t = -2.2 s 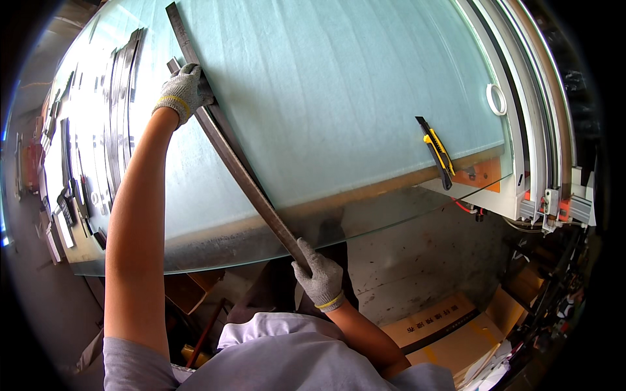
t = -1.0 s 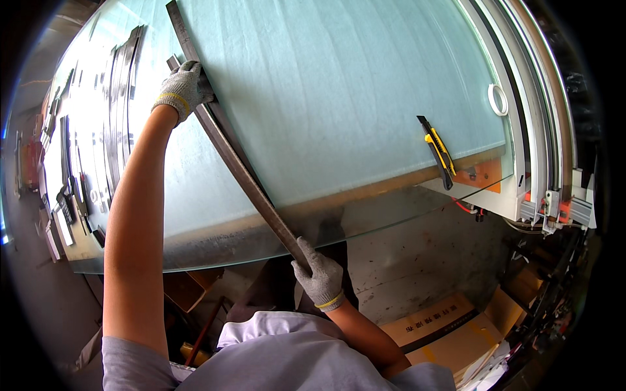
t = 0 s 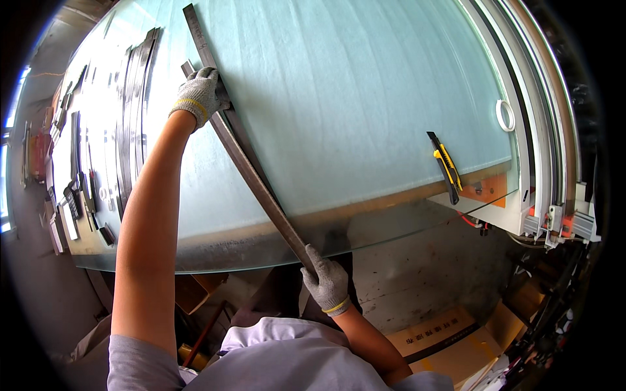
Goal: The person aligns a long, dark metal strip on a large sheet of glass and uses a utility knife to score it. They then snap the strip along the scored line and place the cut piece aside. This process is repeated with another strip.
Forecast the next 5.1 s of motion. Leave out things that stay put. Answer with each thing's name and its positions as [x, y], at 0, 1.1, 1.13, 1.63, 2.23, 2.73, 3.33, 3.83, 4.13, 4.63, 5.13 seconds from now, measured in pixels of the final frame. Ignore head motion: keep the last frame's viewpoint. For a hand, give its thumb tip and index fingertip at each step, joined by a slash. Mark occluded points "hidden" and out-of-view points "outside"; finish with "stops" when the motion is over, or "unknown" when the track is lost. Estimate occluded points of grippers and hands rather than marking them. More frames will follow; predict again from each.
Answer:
yellow and black utility knife: [446, 167] [446, 167] [446, 167] [446, 167] [446, 167] [446, 167] [446, 167] [440, 161] [374, 160] [260, 130] [243, 123]
left hand: [222, 104]/[214, 71] [221, 105]/[215, 71] [221, 105]/[215, 71] [221, 104]/[214, 71] [221, 106]/[215, 72] [222, 100]/[216, 75] [215, 90]/[202, 71] [239, 188]/[216, 161] [265, 203]/[239, 164] [274, 203]/[244, 149] [273, 195]/[250, 150]
right hand: [305, 269]/[309, 246] [304, 269]/[309, 246] [304, 269]/[309, 246] [304, 269]/[309, 246] [320, 272]/[338, 244] [393, 245]/[400, 227] [452, 195]/[462, 177] [433, 184]/[449, 168] [373, 183]/[378, 167] [277, 147]/[261, 109] [257, 137]/[243, 108]

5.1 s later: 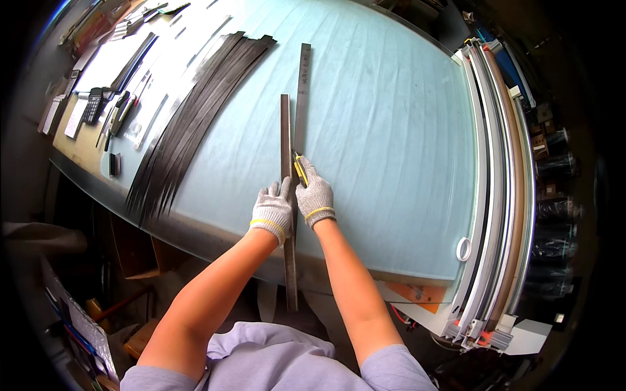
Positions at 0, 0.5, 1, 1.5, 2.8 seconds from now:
yellow and black utility knife: [300, 170] [301, 222] [305, 281] [312, 188] [319, 268]
right hand: [303, 185]/[305, 160] [301, 235]/[305, 208] [303, 295]/[309, 269] [311, 204]/[317, 175] [319, 279]/[321, 254]

